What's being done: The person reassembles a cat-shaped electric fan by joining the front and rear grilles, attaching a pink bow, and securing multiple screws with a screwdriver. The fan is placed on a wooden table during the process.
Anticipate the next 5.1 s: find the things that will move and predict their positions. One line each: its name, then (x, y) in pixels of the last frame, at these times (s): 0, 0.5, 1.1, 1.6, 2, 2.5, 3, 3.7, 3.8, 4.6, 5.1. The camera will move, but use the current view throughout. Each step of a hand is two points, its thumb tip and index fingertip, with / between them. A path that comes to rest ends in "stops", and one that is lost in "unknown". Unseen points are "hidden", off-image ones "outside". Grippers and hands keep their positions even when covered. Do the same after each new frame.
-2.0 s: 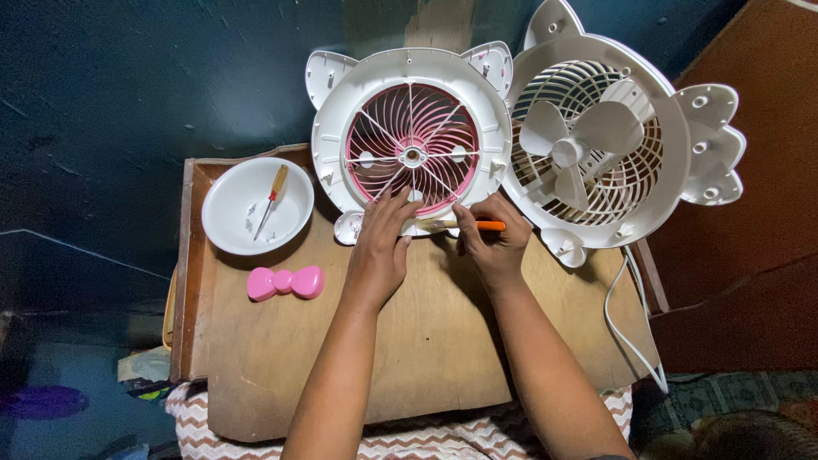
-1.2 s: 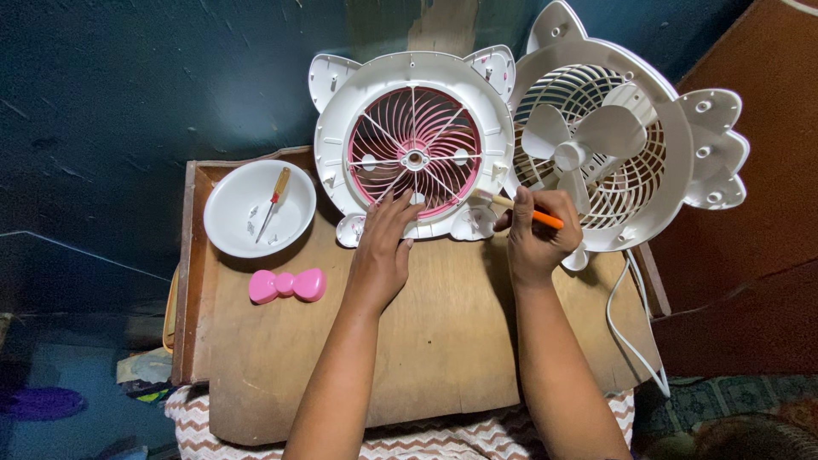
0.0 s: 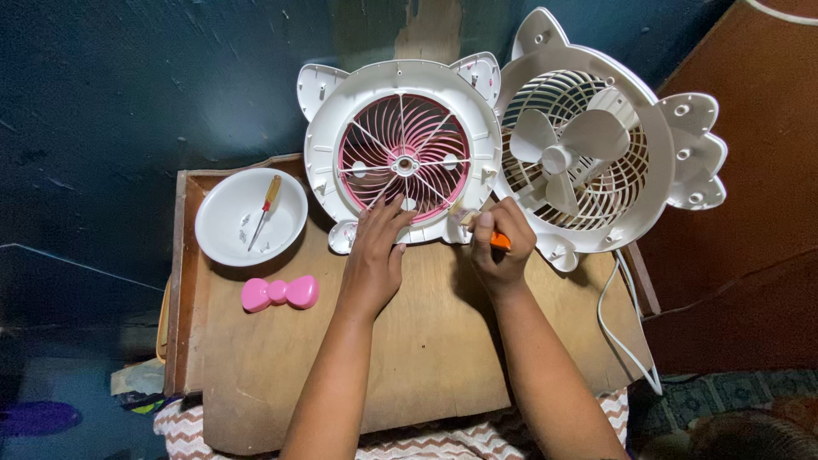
white and pink front fan grille: (404, 158) (404, 159) (401, 165) (400, 171) (392, 178) (387, 199) (377, 204) (391, 202) (391, 202) (379, 219) (352, 208)
white rear fan housing with blades: (578, 152) (578, 152) (578, 152) (578, 152) (578, 152) (578, 152) (578, 152) (578, 152) (578, 152) (575, 162) (543, 175)
paintbrush with orange-tipped handle: (479, 226) (486, 226) (491, 230) (505, 227) (525, 234) (573, 268) (598, 285) (623, 325) (546, 393) stops
left hand: (402, 244)/(412, 212) (404, 246)/(412, 215) (413, 257)/(410, 216) (412, 260)/(407, 211) (406, 267)/(403, 215) (399, 295)/(415, 262) (395, 302)/(412, 268) (402, 302)/(425, 265) (403, 301)/(425, 266) (393, 319)/(412, 284) (380, 329)/(396, 291)
right hand: (483, 211)/(479, 225) (485, 204)/(485, 222) (532, 215)/(504, 231) (556, 200)/(521, 220) (542, 204)/(513, 212) (561, 225)/(532, 222) (567, 273)/(568, 270) (586, 279)/(605, 271) (595, 268)/(626, 257) (644, 220)/(633, 215) (631, 219)/(605, 225)

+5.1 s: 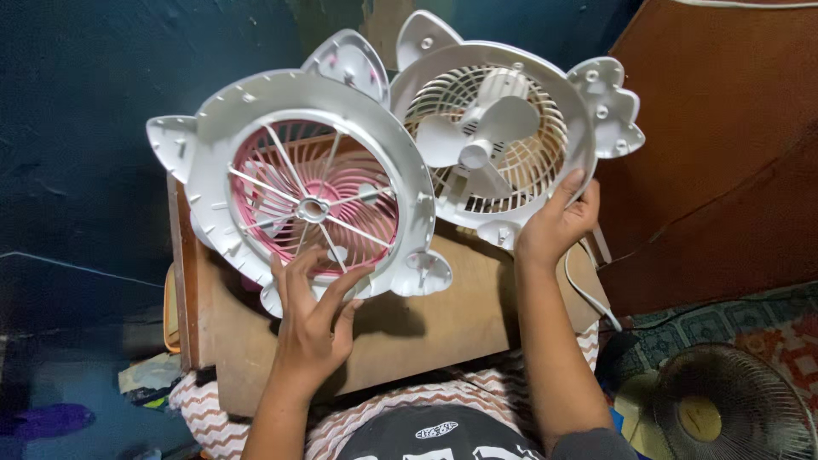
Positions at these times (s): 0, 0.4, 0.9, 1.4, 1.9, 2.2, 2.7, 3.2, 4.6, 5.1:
white and pink front fan grille: (311, 192) (305, 189) (301, 188) (304, 190) (322, 173) (271, 160) (300, 155) (373, 166) (379, 205) (383, 200)
white rear fan housing with blades: (492, 141) (440, 167) (400, 185) (381, 191) (381, 207) stops
left hand: (354, 305)/(364, 267) (353, 308)/(363, 266) (353, 308)/(363, 267) (356, 312)/(361, 271) (349, 311)/(351, 267) (267, 298)/(272, 253) (265, 273)/(252, 234) (275, 285)/(261, 245) (312, 238)/(290, 202) (315, 224)/(300, 191)
right hand: (576, 174)/(555, 182) (524, 161)/(507, 164) (488, 155)/(475, 150) (466, 165)/(455, 177) (425, 180)/(417, 164) (398, 185)/(396, 158) (416, 185)/(422, 145) (483, 155)/(471, 128) (452, 179)/(462, 156) (455, 177)/(461, 159)

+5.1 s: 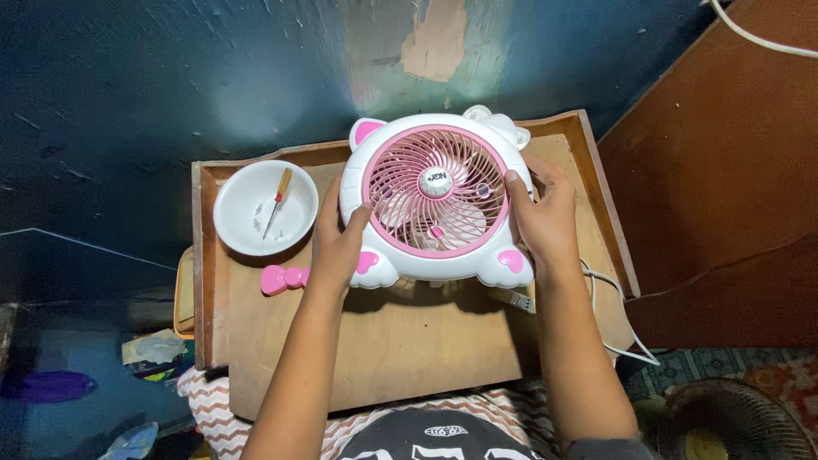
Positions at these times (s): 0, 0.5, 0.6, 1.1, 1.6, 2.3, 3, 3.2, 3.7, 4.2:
white and pink front fan grille: (435, 190) (439, 187) (441, 188) (440, 187) (441, 190) (446, 190) (444, 207) (443, 209) (451, 207) (456, 208)
white rear fan housing with blades: (436, 195) (439, 195) (441, 195) (440, 194) (442, 202) (448, 188) (443, 170) (441, 160) (453, 140) (460, 140)
white power cord with plug: (598, 302) (598, 302) (598, 302) (598, 302) (598, 302) (598, 302) (598, 302) (598, 302) (642, 309) (643, 305)
left hand: (368, 206)/(356, 172) (370, 201)/(353, 166) (374, 201)/(354, 164) (365, 200)/(357, 175) (363, 204)/(360, 206) (360, 213)/(352, 186) (345, 213)/(346, 188) (348, 213)/(346, 187) (355, 218)/(350, 192) (359, 218)/(353, 189)
right hand: (508, 176)/(515, 159) (510, 175)/(513, 158) (512, 175)/(513, 159) (521, 173)/(503, 176) (523, 177)/(503, 175) (547, 182)/(531, 159) (573, 180)/(535, 187) (568, 183)/(535, 189) (560, 205)/(557, 194) (574, 243)/(587, 240)

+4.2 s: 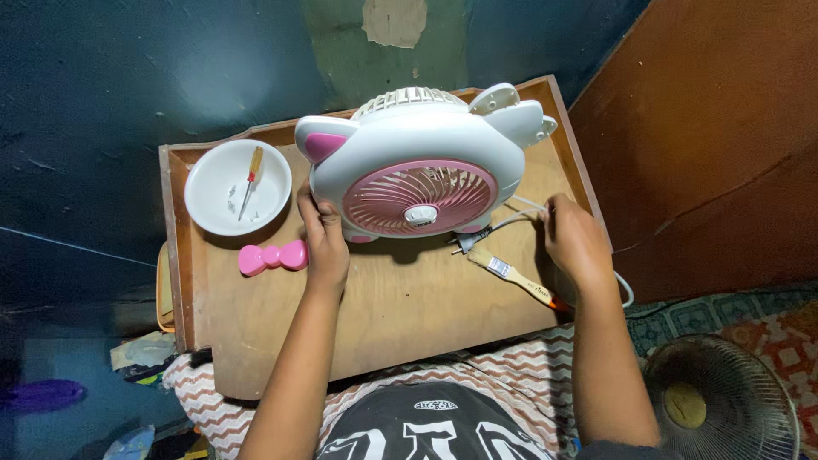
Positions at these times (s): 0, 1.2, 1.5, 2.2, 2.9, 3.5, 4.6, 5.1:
white and pink front fan grille: (419, 183) (411, 186) (414, 183) (400, 192) (400, 192) (400, 192) (401, 185) (406, 180)
white rear fan housing with blades: (414, 111) (405, 112) (406, 110) (385, 119) (385, 119) (385, 119) (390, 108) (393, 106)
paintbrush with orange-tipped handle: (516, 277) (516, 277) (527, 300) (317, 289) (213, 289) (252, 276) (262, 263) (262, 263)
pink plastic bow: (272, 257) (272, 257) (272, 257) (272, 257) (263, 275) (355, 260) (510, 147) (521, 135)
white power cord with plug: (606, 266) (589, 161) stops
left hand: (323, 199)/(317, 172) (316, 203)/(313, 176) (320, 202)/(312, 174) (329, 288)/(333, 269) (240, 291)/(223, 280) (267, 280)/(258, 267) (481, 168)/(476, 106) (483, 150)/(511, 81)
right hand: (540, 213)/(552, 209) (492, 257)/(514, 239) (492, 267)/(505, 246) (360, 248)/(375, 229) (283, 296)/(278, 271) (380, 288)/(375, 251) (505, 180)/(536, 150) (514, 166)/(547, 133)

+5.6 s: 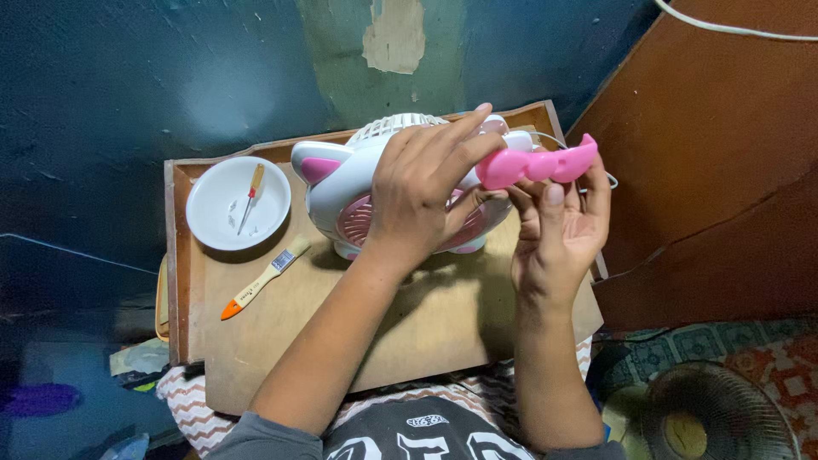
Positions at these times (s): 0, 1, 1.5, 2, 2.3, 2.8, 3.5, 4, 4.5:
pink plastic bow: (538, 165) (516, 159) stops
left hand: (498, 188)/(494, 136) (473, 156)/(471, 153) (494, 169)/(499, 119) (497, 166)/(496, 116) (497, 163)/(494, 112) (495, 165)/(478, 133) (492, 164)/(476, 141) (491, 160)/(479, 105) (496, 159)/(478, 109)
right hand: (554, 186)/(584, 145) (514, 179)/(535, 124) (506, 174)/(516, 129) (501, 176)/(532, 147) (511, 184)/(557, 156) (511, 185)/(554, 157) (513, 185)/(559, 155) (526, 180)/(546, 144) (532, 178)/(542, 145)

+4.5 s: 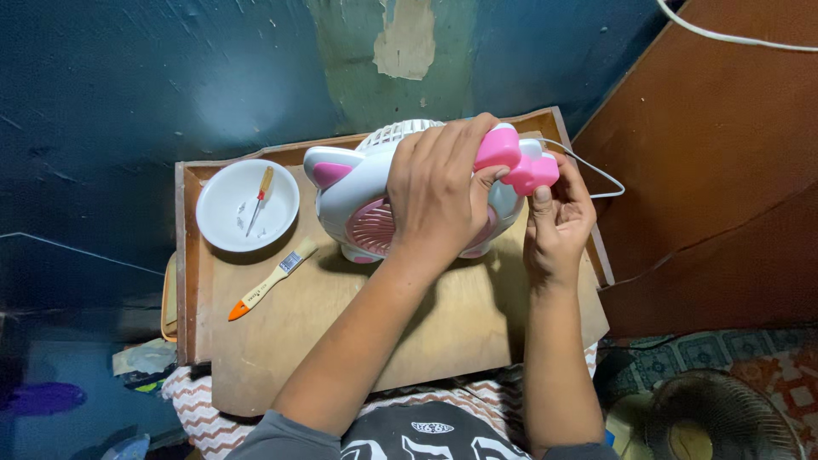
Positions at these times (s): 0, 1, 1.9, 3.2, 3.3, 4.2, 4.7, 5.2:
white and pink front fan grille: (417, 204) (417, 199) (409, 162) (391, 175) stops
white rear fan housing with blades: (406, 132) (428, 124) (472, 166) (453, 166) stops
pink plastic bow: (519, 162) (520, 181) (448, 206) (381, 214) stops
screwdriver with yellow and red handle: (259, 199) (259, 199) (259, 199) (259, 199) (259, 199) (261, 205) (262, 208) (274, 213)
left hand: (503, 165)/(487, 116) (505, 170)/(506, 122) (476, 265)/(422, 180) (251, 244)/(257, 229) (227, 250)/(226, 229) (224, 238)/(231, 233) (241, 245)/(248, 245) (247, 242)/(250, 229)
right hand: (539, 185)/(549, 152) (528, 208)/(550, 177) (432, 242)/(476, 232) (276, 294)/(270, 284) (262, 279)/(254, 266) (252, 222)/(248, 222) (259, 217)/(242, 203) (265, 228)/(251, 211)

